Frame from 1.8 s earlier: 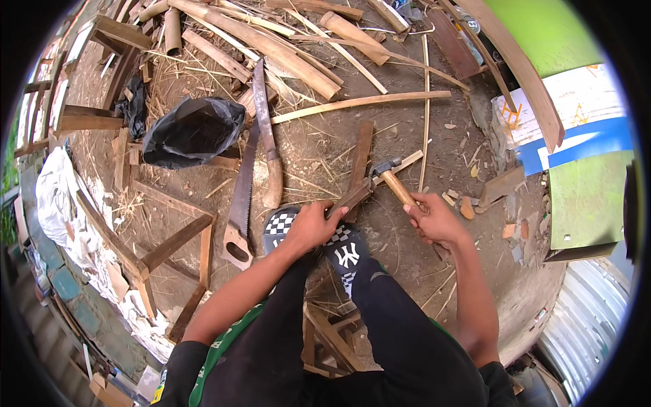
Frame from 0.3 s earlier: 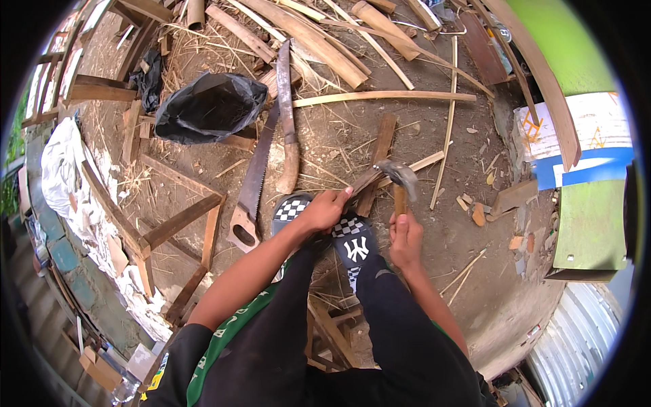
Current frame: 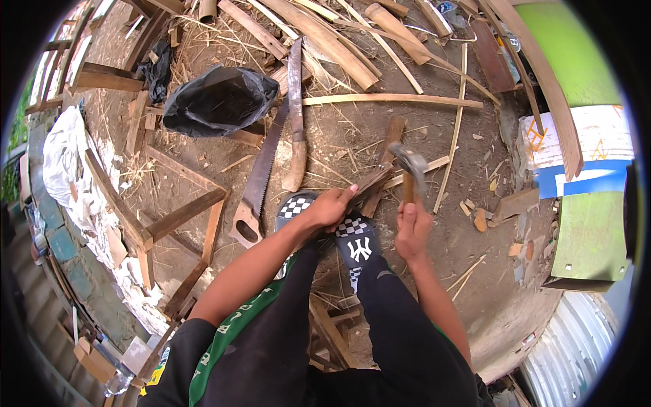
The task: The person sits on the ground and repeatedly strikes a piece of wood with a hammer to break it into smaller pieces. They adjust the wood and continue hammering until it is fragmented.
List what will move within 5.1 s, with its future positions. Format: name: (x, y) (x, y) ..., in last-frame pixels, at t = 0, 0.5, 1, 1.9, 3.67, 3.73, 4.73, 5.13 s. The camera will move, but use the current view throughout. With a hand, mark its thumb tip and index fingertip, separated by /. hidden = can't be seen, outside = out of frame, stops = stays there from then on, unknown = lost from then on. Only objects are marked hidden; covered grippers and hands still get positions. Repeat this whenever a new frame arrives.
claw hammer with wooden handle: (409, 183) (407, 193) (406, 186) (406, 198) (407, 192) (407, 192) (406, 184) (421, 185)
left hand: (355, 185)/(344, 213) (359, 185)/(345, 215) (358, 183)/(341, 220) (371, 203)/(350, 202) stops
right hand: (406, 202)/(399, 209) (407, 209)/(402, 218) (407, 204)/(407, 214) (411, 215)/(415, 190) (407, 206)/(416, 184) (406, 207)/(416, 185) (409, 203)/(416, 180) (412, 201)/(422, 188)

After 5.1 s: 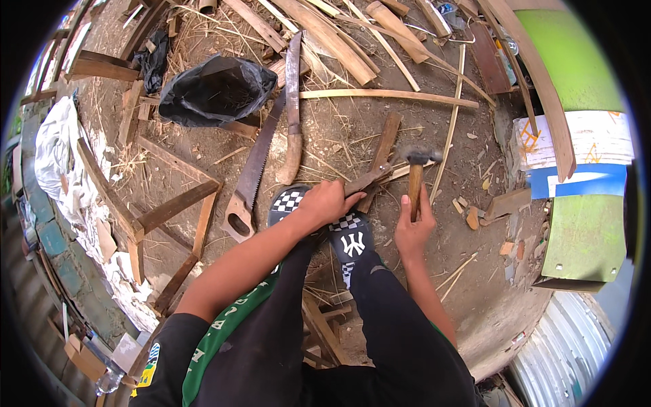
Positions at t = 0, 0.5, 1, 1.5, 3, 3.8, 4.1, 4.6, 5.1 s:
claw hammer with wooden handle: (415, 180) (400, 191) (407, 194) (396, 181) (403, 193) (407, 204) (432, 190) stops
long brown wooden batten: (331, 198) (328, 197) (329, 197) (328, 198) (329, 199) (326, 205) (329, 205) (329, 203) (335, 186)
left hand: (363, 196)/(336, 194) (365, 194)/(335, 199) (365, 194)/(335, 200) (364, 194)/(334, 200) (366, 197)/(333, 206) (363, 202)/(338, 195) (364, 198)/(344, 196) (361, 191)/(345, 191) (372, 197)/(341, 179)
right hand: (406, 196)/(416, 183) (400, 207)/(398, 194) (401, 205)/(402, 191) (397, 197)/(400, 190) (403, 207)/(404, 204) (406, 217)/(407, 216) (430, 205)/(437, 201) (393, 187)/(401, 174) (419, 199)/(433, 199)

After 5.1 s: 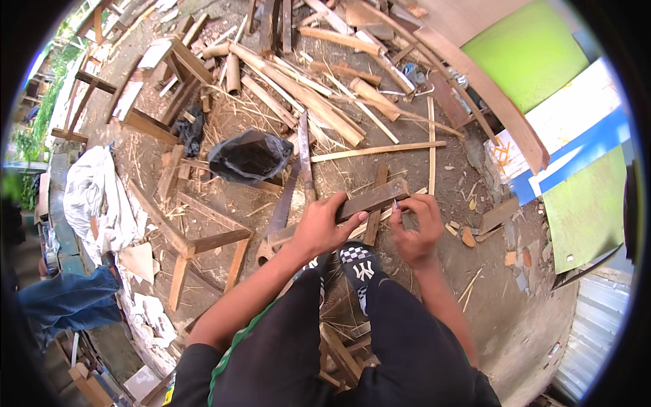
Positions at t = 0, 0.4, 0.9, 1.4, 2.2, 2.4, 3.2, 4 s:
claw hammer with wooden handle: (422, 221) (422, 221) (422, 221) (422, 221) (419, 217) (417, 217) (499, 253) (552, 343)
long brown wooden batten: (339, 214) (161, 315) (214, 380) (282, 275) (297, 222) (279, 222) (285, 253) (306, 214)
left hand: (365, 217)/(343, 210) (323, 399)/(197, 291) outside/(240, 367) (363, 298)/(307, 253) (332, 235)/(334, 201) (302, 230)/(311, 195) (351, 271)/(340, 227) (436, 268)/(340, 219)

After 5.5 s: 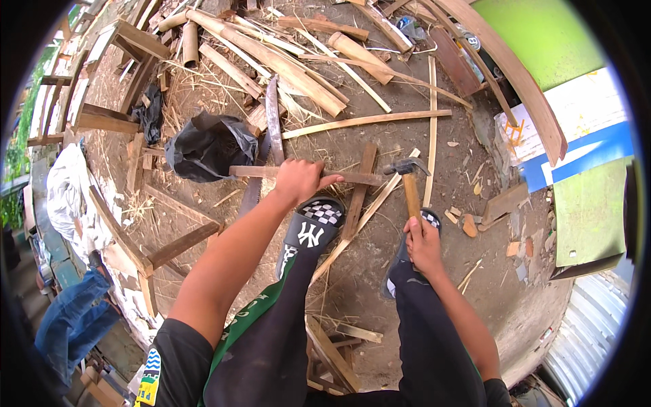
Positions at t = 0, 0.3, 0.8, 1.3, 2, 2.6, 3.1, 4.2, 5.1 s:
claw hammer with wooden handle: (412, 195) (405, 196) (397, 200) (397, 197) (417, 186) (409, 199) (411, 197) (423, 196) (429, 197)
long brown wooden batten: (308, 175) (307, 172) (307, 169) (308, 170) (306, 170) (309, 170) (310, 170) (304, 180) (323, 201)
left hand: (341, 180)/(313, 177) (342, 179)/(315, 175) (343, 176)/(316, 173) (345, 177)/(317, 174) (343, 174)/(315, 174) (345, 173)/(316, 172) (346, 172)/(315, 176) (334, 188)/(313, 174) (345, 176)/(349, 177)
right hand: (412, 219)/(406, 234) (407, 218)/(403, 232) (403, 220)/(408, 228) (404, 218)/(410, 223) (419, 207)/(421, 218) (410, 216)/(413, 221) (414, 213)/(419, 211) (418, 219)/(414, 232) (421, 217)/(416, 228)

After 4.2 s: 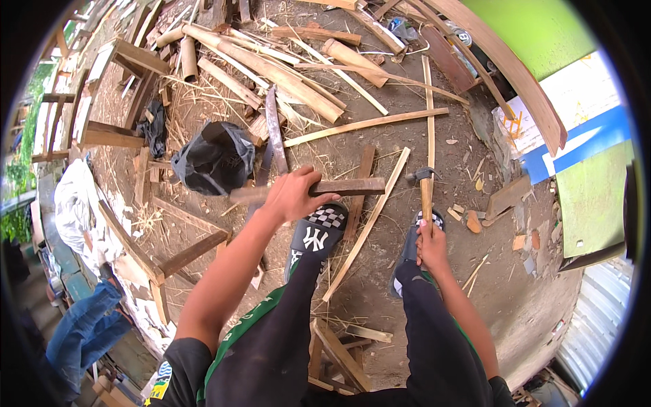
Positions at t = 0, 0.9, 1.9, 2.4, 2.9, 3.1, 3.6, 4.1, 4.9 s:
claw hammer with wooden handle: (426, 198) (432, 199) (430, 197) (450, 206) (412, 209) (407, 209) (408, 218) (399, 212) (407, 208)
long brown wooden batten: (307, 189) (327, 209) (324, 210) (327, 201) (312, 203) (314, 210) stops
left hand: (337, 195)/(316, 183) (346, 184)/(351, 184) (350, 191)/(350, 174) (351, 186)/(343, 180) (355, 198)/(369, 179) (352, 210)/(372, 191) (353, 205)/(362, 186) (350, 204)/(347, 192) (351, 205)/(343, 195)
right hand: (422, 221)/(419, 234) (426, 219)/(421, 231) (427, 218)/(421, 229) (437, 219)/(436, 226) (409, 228)/(412, 242) (408, 228)/(412, 241) (409, 233)/(410, 241) (406, 222)/(412, 232) (409, 222)/(411, 229)

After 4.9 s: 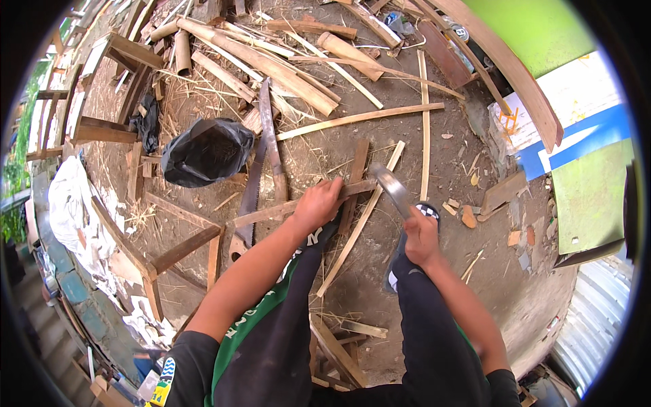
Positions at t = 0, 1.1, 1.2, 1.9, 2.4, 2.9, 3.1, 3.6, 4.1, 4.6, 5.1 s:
claw hammer with wooden handle: (400, 201) (395, 195) (415, 216) (393, 207) (414, 196) (416, 182) (432, 171) (436, 175) (439, 179) (498, 237) hidden
long brown wooden batten: (305, 203) (303, 202) (306, 202) (306, 202) (310, 206) (309, 207) (315, 213) (329, 217) (346, 211) (396, 208) (472, 360)
left hand: (344, 200)/(335, 189) (343, 200)/(333, 188) (346, 199)/(336, 186) (347, 198)/(337, 186) (353, 198)/(348, 179) (340, 204)/(341, 186) (347, 218)/(353, 198) (357, 233)/(374, 212) (371, 231)/(386, 200) (422, 235)/(437, 216) (475, 341)/(543, 344)
right hand: (402, 216)/(404, 223) (401, 212)/(401, 224) (411, 226)/(405, 230) (402, 217)/(405, 230) (423, 212)/(415, 237) (426, 201)/(423, 206) (435, 189)/(439, 181) (394, 209)/(395, 209) (440, 192)/(446, 184) (485, 251)/(492, 249) (577, 288)/(583, 272)

